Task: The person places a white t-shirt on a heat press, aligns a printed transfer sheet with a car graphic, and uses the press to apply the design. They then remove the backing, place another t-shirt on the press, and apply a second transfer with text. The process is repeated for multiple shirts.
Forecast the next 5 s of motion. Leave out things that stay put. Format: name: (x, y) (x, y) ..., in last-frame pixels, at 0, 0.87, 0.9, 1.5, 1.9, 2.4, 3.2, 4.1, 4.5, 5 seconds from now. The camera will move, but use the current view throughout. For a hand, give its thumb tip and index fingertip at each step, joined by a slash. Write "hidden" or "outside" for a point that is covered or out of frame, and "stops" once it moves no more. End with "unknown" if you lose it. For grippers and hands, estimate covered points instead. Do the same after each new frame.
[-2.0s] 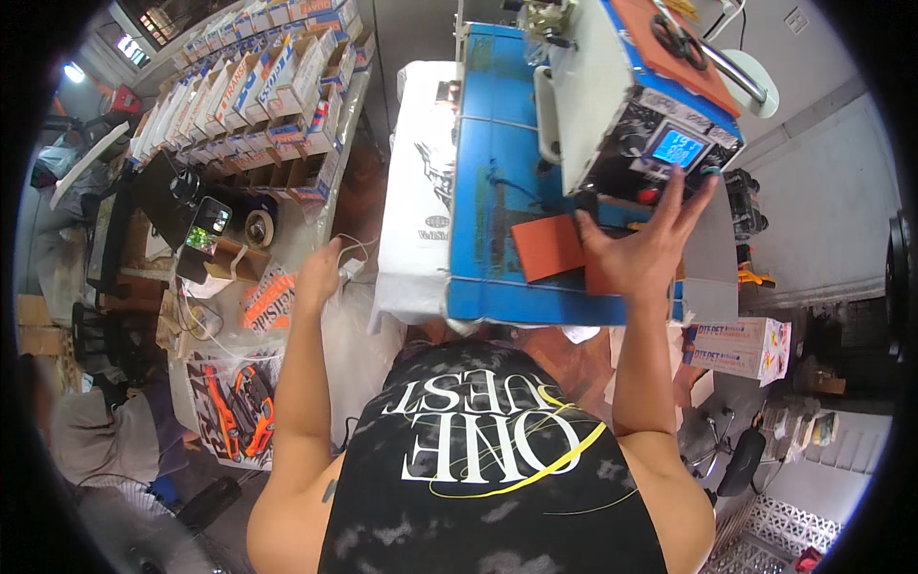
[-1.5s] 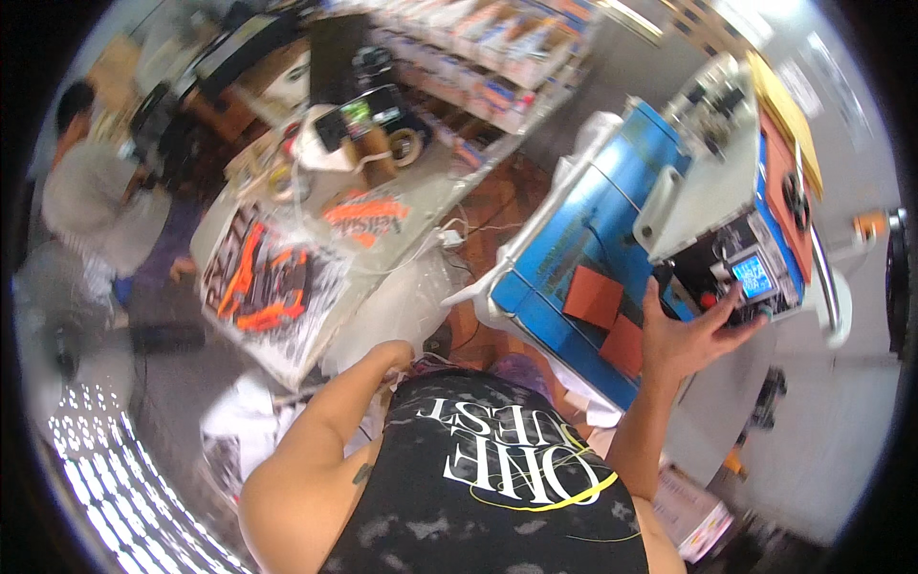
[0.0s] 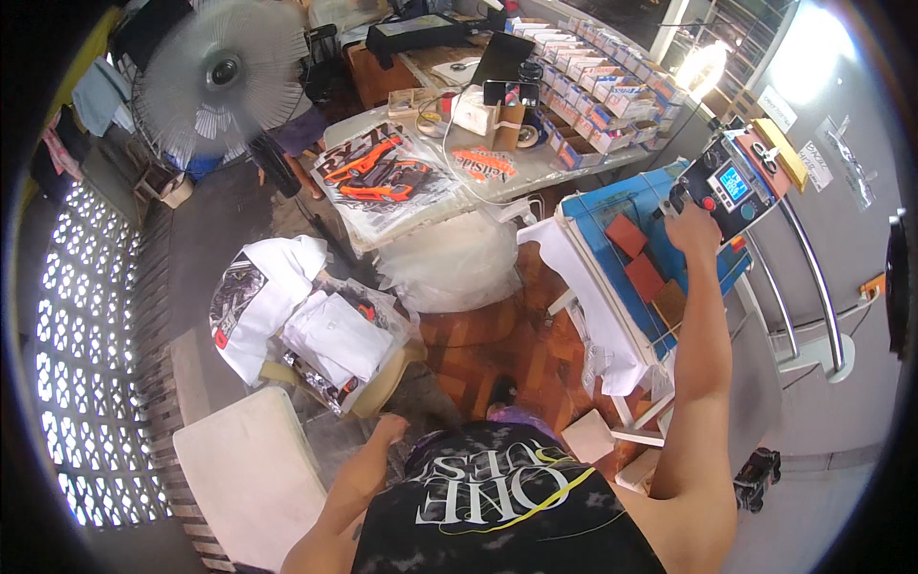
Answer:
left hand: (407, 428)/(404, 429) (437, 403)/(433, 406) (440, 401)/(436, 404) (467, 352)/(460, 350) (453, 317)/(516, 289) (480, 315)/(534, 301) unknown
right hand: (672, 216)/(687, 214) (660, 214)/(674, 215) (659, 214)/(674, 215) (665, 212)/(680, 215) (669, 223)/(686, 224) (664, 225)/(678, 231) (660, 214)/(669, 218) (666, 223)/(677, 227) (669, 230)/(682, 231) (671, 237)/(683, 234)

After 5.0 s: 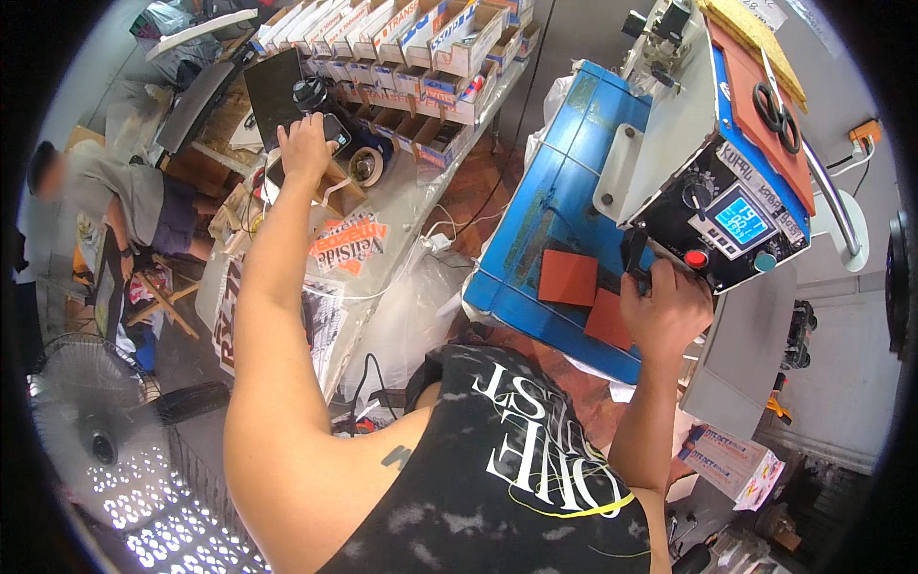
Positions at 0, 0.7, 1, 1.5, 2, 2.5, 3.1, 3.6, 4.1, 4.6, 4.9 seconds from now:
blue heat press head with control box: (631, 187) (631, 187) (631, 187) (718, 229) (791, 303) (801, 319) stops
white t-shirt with RX-7 car print: (538, 336) (538, 336) (538, 336) (538, 336) (538, 336) (578, 237) (608, 376) outside outside outside outside
left hand: (331, 144)/(319, 118) (432, 328)/(420, 325) (463, 343)/(453, 342) (445, 362)/(436, 359) (424, 268)/(434, 273) (399, 292)/(403, 294) (371, 351)/(395, 319) outside outside (406, 464)/(406, 466) (399, 443)/(400, 445)
right hand: (635, 275)/(654, 279) (612, 256)/(638, 284) (607, 262)/(630, 287) (702, 322)/(714, 346) (791, 365)/(785, 373) (646, 361)/(656, 350) (828, 310)/(827, 274) outside (374, 531)/(370, 519) (568, 375)/(574, 368) (625, 421)/(629, 418)

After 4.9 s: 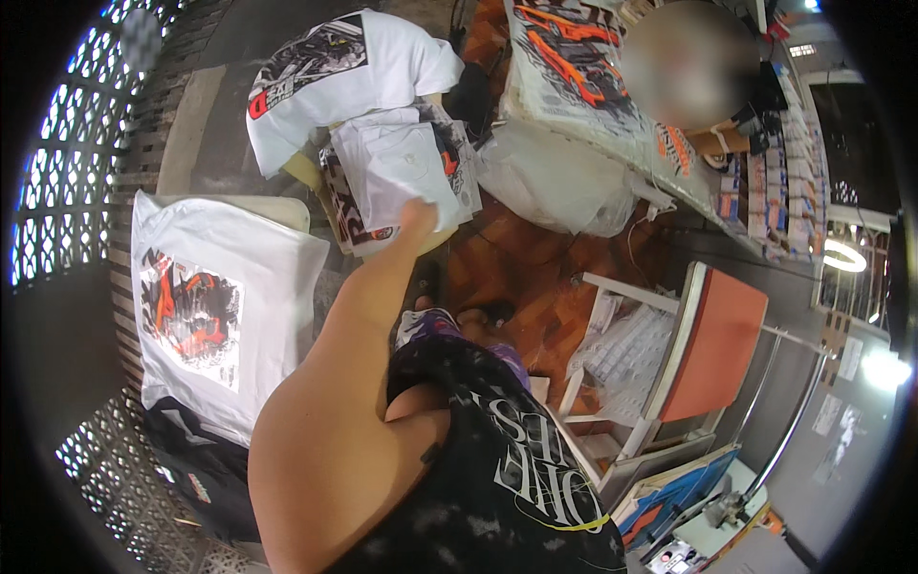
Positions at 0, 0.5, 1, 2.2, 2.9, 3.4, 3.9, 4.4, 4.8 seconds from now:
plain white t-shirt: (409, 175) (651, 372) (669, 423) (771, 377) (688, 339) (681, 336) (673, 338) stops
small red rubber pad: (649, 515) (649, 515) (649, 515) (649, 515) (649, 515) (649, 515) (649, 515) (628, 532) (724, 349)
left hand: (439, 209)/(430, 210) (620, 328)/(617, 314) (659, 397)/(655, 398) (788, 246)/(782, 230) (715, 241)/(704, 251) (699, 214)/(690, 216) (677, 188)/(667, 190) (707, 225)/(701, 221) (727, 340)/(728, 342)
right hand: (533, 430)/(534, 432) (682, 356)/(669, 335) (627, 433)/(635, 418) (714, 493)/(706, 504) (659, 441)/(655, 425) (635, 449)/(630, 439) (650, 468)/(645, 472) (639, 534)/(630, 542) (714, 357)/(712, 359)

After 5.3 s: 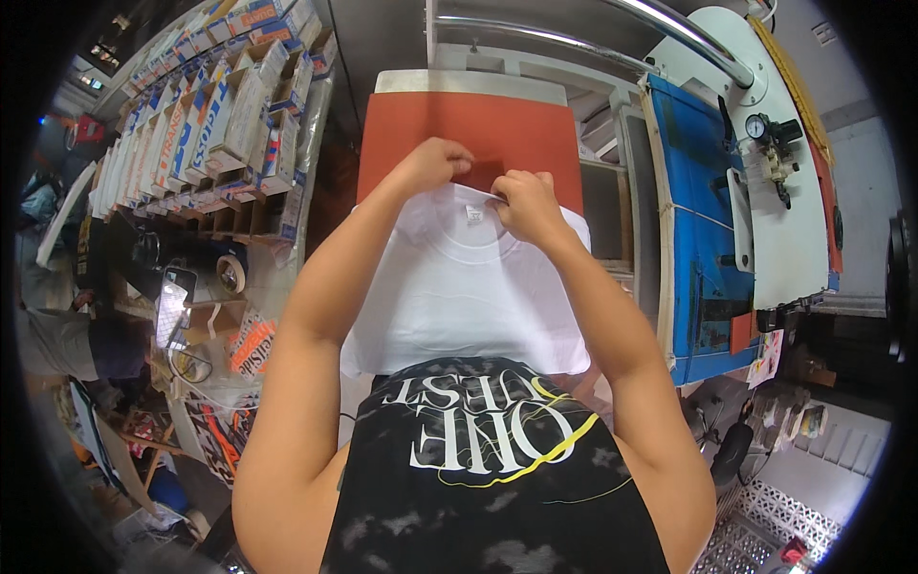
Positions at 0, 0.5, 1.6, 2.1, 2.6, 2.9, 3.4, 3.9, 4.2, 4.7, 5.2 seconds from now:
small black neck label transfer: hidden hidden hidden hidden hidden hidden hidden hidden (143, 136) (232, 188) (462, 319)
left hand: (464, 165)/(466, 158) (450, 198)/(444, 189) (420, 199)/(427, 184) (123, 157)/(129, 163) (154, 124)/(154, 145) (133, 138)/(148, 151) (158, 158)/(154, 158) (148, 148)/(146, 139) (143, 140)/(141, 133) (224, 186)/(220, 173) (449, 306)/(449, 292)
right hand: (496, 208)/(499, 204) (496, 204)/(494, 199) (446, 235)/(466, 206) (461, 221)/(480, 204) (467, 223)/(482, 205) (466, 221)/(484, 202) (467, 219)/(484, 199) (466, 222)/(483, 205) (467, 221)/(482, 200) (450, 239)/(457, 233) (469, 309)/(468, 306)

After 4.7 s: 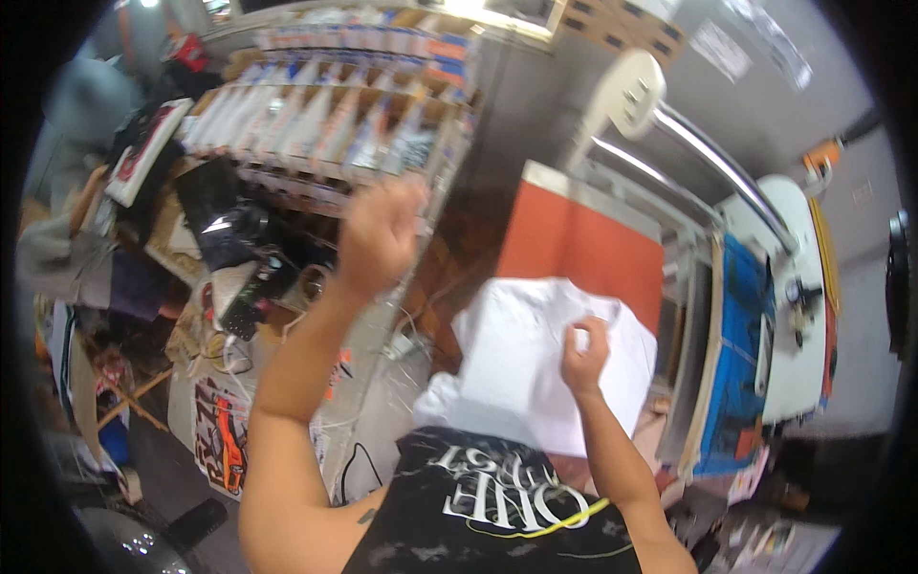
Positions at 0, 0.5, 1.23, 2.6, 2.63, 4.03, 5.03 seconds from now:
small black neck label transfer: (422, 218) (560, 400) (587, 325) stops
left hand: (412, 211)/(416, 196) (552, 387)/(550, 375) (559, 333)/(562, 326) (557, 348)/(568, 331) stops
right hand: (563, 332)/(570, 328) (564, 393)/(559, 390) (592, 327)/(602, 321) (574, 360)/(588, 338) (573, 361)/(588, 339) unknown

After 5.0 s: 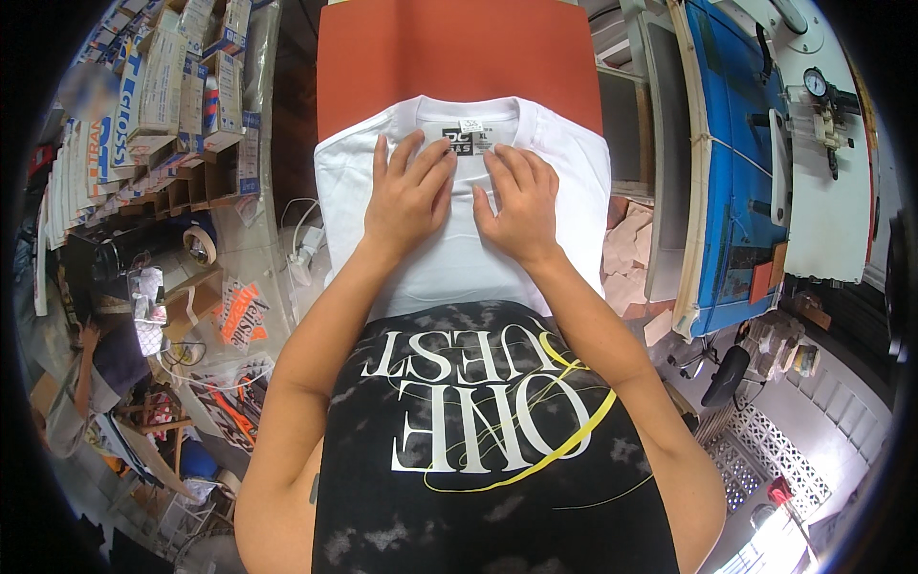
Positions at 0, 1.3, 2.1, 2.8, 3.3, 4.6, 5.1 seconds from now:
blue heat press head with control box: (776, 165) (769, 156) (666, 136) (496, 98) stops
left hand: (446, 182)/(451, 161) (270, 246)/(269, 246) (371, 334)/(368, 329) (366, 343)/(368, 342) (397, 355)/(396, 351) (505, 498)/(510, 505) (503, 497)/(509, 504)

